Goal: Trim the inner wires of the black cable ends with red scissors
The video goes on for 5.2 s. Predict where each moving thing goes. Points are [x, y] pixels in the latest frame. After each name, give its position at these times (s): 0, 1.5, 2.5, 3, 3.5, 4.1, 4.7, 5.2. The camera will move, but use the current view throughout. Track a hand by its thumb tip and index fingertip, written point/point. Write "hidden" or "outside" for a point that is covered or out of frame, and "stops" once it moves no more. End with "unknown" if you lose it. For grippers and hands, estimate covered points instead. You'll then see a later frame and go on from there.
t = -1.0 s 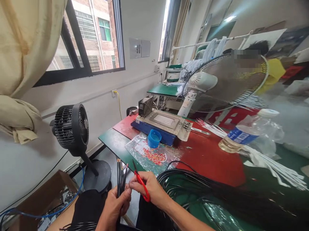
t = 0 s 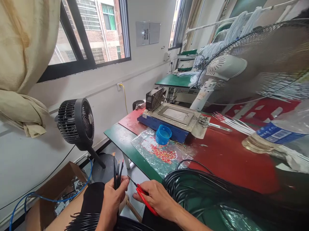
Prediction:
red scissors: [144, 197] [148, 192] [148, 195] [147, 194] stops
bunch of black cables: [117, 178] [126, 182] stops
left hand: [129, 177]/[128, 179] [135, 186]/[134, 196] [136, 190]/[136, 199] [136, 190]/[136, 200] [135, 189]/[136, 198] [135, 188]/[135, 190] [134, 187]/[136, 196] [135, 188]/[137, 198]
right hand: [134, 193]/[149, 199] [136, 189]/[138, 198] [138, 185]/[138, 201] [138, 184]/[140, 201] [138, 185]/[139, 200] [137, 193]/[141, 199] [138, 185]/[139, 198] [138, 181]/[140, 200]

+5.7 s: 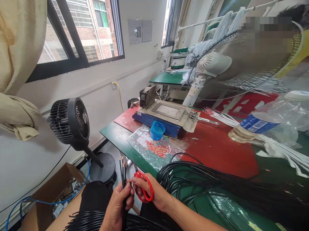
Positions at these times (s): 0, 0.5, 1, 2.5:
red scissors: [142, 184] [142, 184] [143, 184] [130, 202]
left hand: [130, 182]/[132, 192] [131, 182]/[132, 188] [131, 182]/[131, 192] [126, 180]/[129, 180]
right hand: [133, 177]/[135, 192] [133, 178]/[137, 191] [133, 177]/[137, 191] [130, 202]/[130, 202]

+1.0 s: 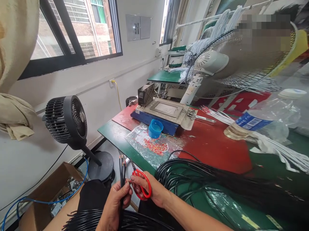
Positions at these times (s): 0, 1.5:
red scissors: [141, 182] [129, 200]
left hand: [129, 181]/[130, 190] [124, 178]/[127, 179]
right hand: [131, 176]/[136, 189] [128, 201]/[129, 200]

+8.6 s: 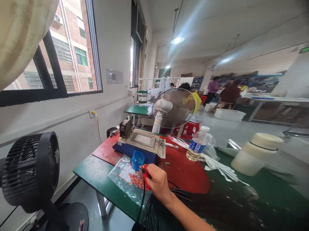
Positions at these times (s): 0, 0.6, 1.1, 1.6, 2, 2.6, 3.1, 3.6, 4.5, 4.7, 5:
red scissors: [146, 176] outside outside outside outside outside outside outside outside outside outside
single black cable: [144, 187] outside outside outside outside outside outside outside outside stops
right hand: [143, 171]/[143, 176] outside outside outside outside outside outside outside outside outside outside

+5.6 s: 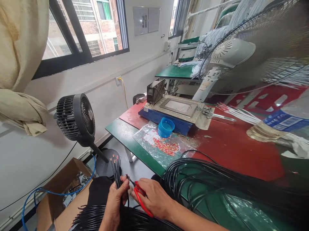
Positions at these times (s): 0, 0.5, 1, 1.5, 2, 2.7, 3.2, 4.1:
single black cable: [127, 186] [129, 188] [130, 190] [130, 191] [131, 192] [131, 190] [129, 189] [126, 190]
left hand: [128, 178]/[127, 181] [122, 173]/[130, 181] [123, 173]/[129, 181] [125, 176]/[130, 181] [125, 176]/[131, 181] [126, 177]/[130, 178] [126, 178]/[129, 178] [125, 179]/[128, 177]
right hand: [133, 191]/[139, 198] [137, 190]/[138, 187] [138, 192]/[141, 186] [138, 194]/[139, 190] [138, 196]/[141, 190] [135, 200]/[140, 200] [137, 186]/[135, 211] [134, 195]/[147, 202]

